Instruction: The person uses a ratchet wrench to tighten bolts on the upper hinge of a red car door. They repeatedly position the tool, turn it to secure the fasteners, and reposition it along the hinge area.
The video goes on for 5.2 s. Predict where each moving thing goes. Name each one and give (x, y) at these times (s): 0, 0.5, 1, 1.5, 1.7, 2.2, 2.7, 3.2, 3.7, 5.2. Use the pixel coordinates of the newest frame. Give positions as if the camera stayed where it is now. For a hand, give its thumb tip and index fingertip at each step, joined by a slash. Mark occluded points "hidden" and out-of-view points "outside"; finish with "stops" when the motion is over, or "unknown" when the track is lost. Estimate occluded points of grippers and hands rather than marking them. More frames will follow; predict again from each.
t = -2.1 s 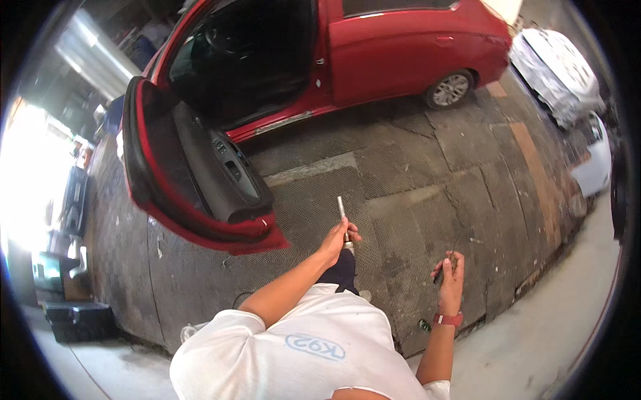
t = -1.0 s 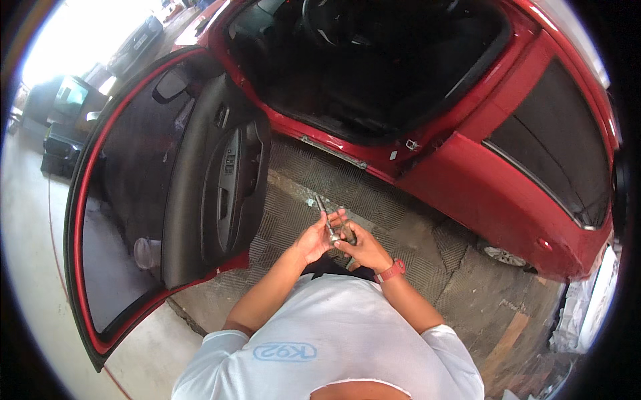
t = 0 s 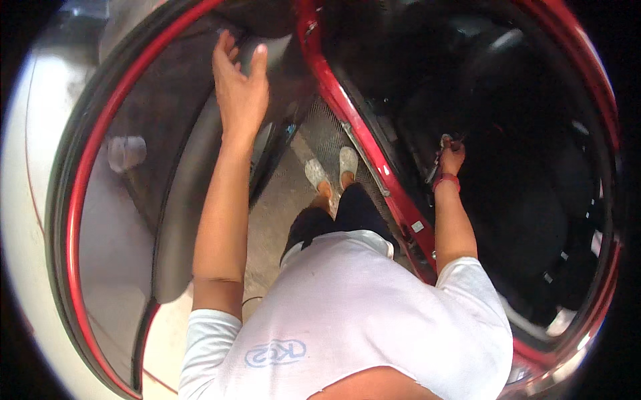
ratchet wrench with teal handle and socket extension: (438, 160) (446, 143) stops
dark-handled screwdriver: (456, 144) (435, 118) (398, 79) (333, 28) outside outside outside outside outside outside
black triangular plastic trim cover: (262, 20) (262, 20) (262, 20) (262, 20) (262, 20) (262, 20) (262, 20) (262, 20) (275, 18) (276, 37)
left hand: (262, 51)/(226, 38) (283, 18)/(231, 23) (279, 47)/(245, 35) (288, 30)/(239, 22) (289, 16)/(233, 34) (288, 12)/(247, 33) (294, 11)/(247, 29) (298, 12)/(250, 28) (298, 12)/(252, 28) (298, 23)/(254, 34)
right hand: (444, 138)/(447, 145) (446, 120)/(447, 119) (440, 124)/(440, 124) (347, 34)/(341, 27) (323, 1)/(320, 1) outside outside outside outside (310, 13)/(302, 6)

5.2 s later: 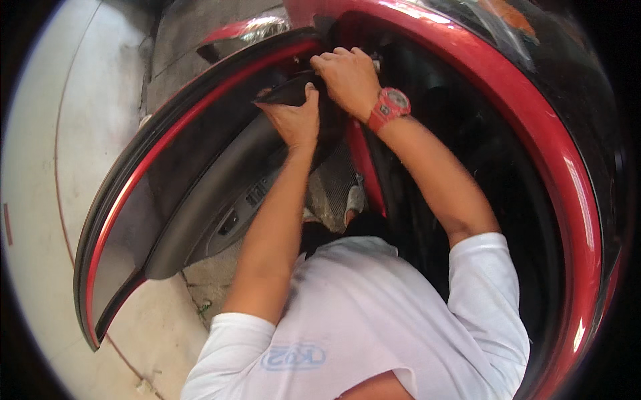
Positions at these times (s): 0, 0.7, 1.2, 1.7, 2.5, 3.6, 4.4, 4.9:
ratchet wrench with teal handle and socket extension: (437, 208) (437, 208) (437, 208) (437, 208) (435, 193) (335, 108) (330, 98) (339, 98)
dark-handled screwdriver: (373, 64) (365, 225) (400, 234) hidden hidden hidden hidden hidden
black triangular plastic trim cover: (290, 91) (343, 205) (396, 216) (453, 228) hidden hidden hidden hidden
red car door: (205, 170) (205, 170) (205, 170) (227, 155) (221, 154) (221, 154) (218, 160) (211, 171)
left hand: (313, 81)/(275, 83) (331, 227)/(332, 223) (280, 192)/(274, 176) (156, 85)/(132, 111) (153, 99)/(138, 103) (183, 101)/(161, 93) (193, 90)/(158, 76) (324, 152)/(311, 144)
right hand: (324, 75)/(319, 66) (367, 204)/(355, 206) (398, 224)/(400, 220) (459, 224)/(463, 224) (434, 187)/(446, 186) (338, 100)/(329, 91) (333, 90)/(324, 93) (324, 93)/(323, 94)

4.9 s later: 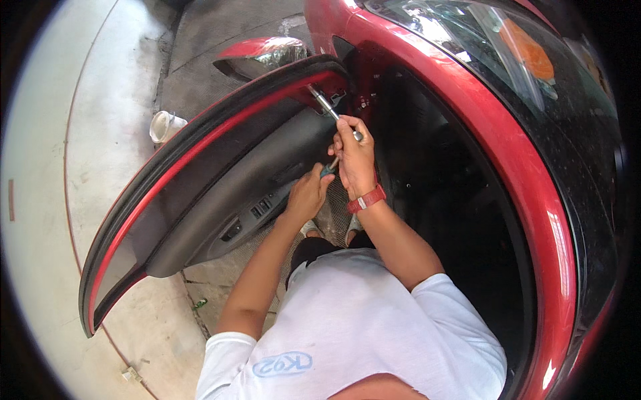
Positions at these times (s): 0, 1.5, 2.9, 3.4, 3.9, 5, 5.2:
ratchet wrench with teal handle and socket extension: (351, 134) (351, 136) (347, 134) (349, 127) (352, 132) (365, 133) (366, 133)
red car door: (222, 178) (222, 178) (222, 178) (226, 168) (228, 165) (236, 161) (236, 162)
left hand: (332, 178)/(320, 167) (337, 166)/(334, 162) (317, 89)/(308, 65) (330, 73)/(311, 58) (325, 71)/(321, 79) (322, 73)/(310, 77) (319, 75)/(309, 76)
right hand: (338, 122)/(336, 122) (347, 145)/(353, 150) (337, 124)/(332, 117) (332, 125)/(331, 122) (339, 129)/(342, 119) (351, 124)/(343, 125) (351, 122)/(342, 124)

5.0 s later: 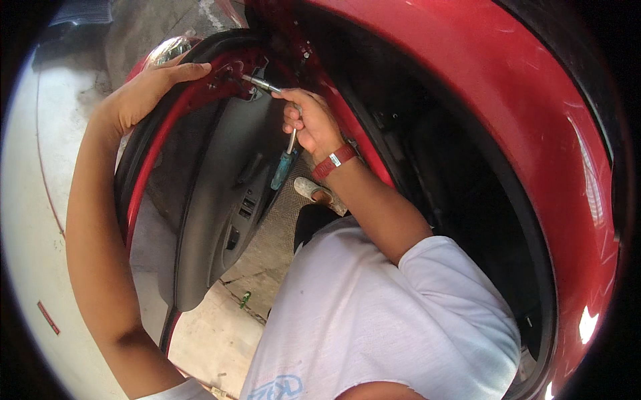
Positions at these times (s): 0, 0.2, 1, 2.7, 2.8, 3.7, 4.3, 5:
ratchet wrench with teal handle and socket extension: (294, 106) (297, 106) (296, 103) (291, 108) (295, 108) (293, 107) (289, 99) (316, 127)
red car door: (202, 172) (203, 170) (200, 172) (192, 186) (192, 186) (190, 186) (198, 184) (207, 194)
right hand: (285, 91)/(277, 96) (285, 88)/(276, 95) (281, 90)/(291, 98) (279, 103)/(287, 95) (279, 102)/(283, 99) (282, 90)/(277, 106) (276, 89)/(277, 98) (299, 86)/(297, 73)

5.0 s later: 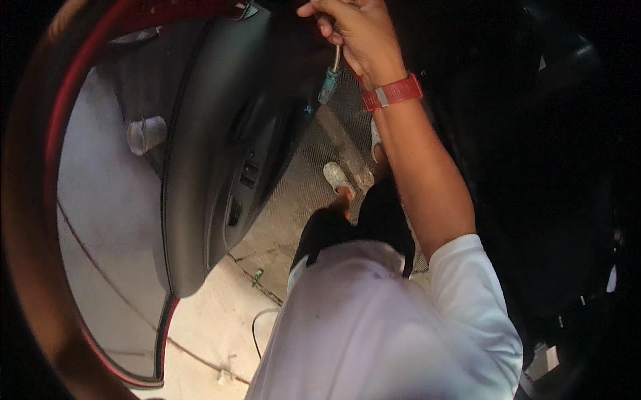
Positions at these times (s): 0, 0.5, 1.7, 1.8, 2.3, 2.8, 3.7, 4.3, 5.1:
ratchet wrench with teal handle and socket extension: (337, 55) (325, 42) outside outside (323, 26) (311, 26) (294, 6) (281, 3) (276, 4)
red car door: (178, 140) (190, 135) (162, 147) (157, 147) (153, 138) (144, 125) (152, 138) (113, 165) (145, 117)
right hand: outside outside outside outside (296, 22)/(290, 12) (293, 7)/(284, 5) (297, 12)/(291, 13) (280, 4)/(291, 17) (268, 6)/(289, 15)

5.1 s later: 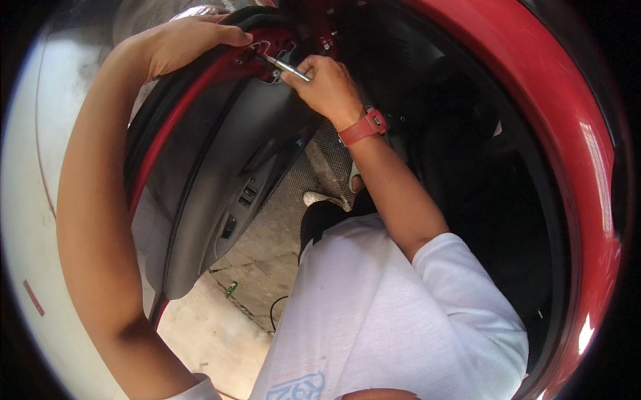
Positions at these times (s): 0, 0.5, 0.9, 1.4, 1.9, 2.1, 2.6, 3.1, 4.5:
ratchet wrench with teal handle and socket extension: (294, 72) (282, 67) (280, 66) (279, 64) (288, 69) (280, 63) (295, 64) (293, 66) (286, 69)
red car door: (205, 155) (211, 152) (213, 150) (209, 148) (207, 151) (205, 152) (185, 169) (194, 169) (208, 148)
left hand: (254, 40)/(248, 38) (250, 36)/(239, 36) (241, 39)/(233, 35) (248, 35)/(238, 32) (245, 35)/(240, 36) (253, 36)/(241, 35) (267, 35)/(257, 37) (251, 38)/(246, 32) (253, 36)/(241, 37)

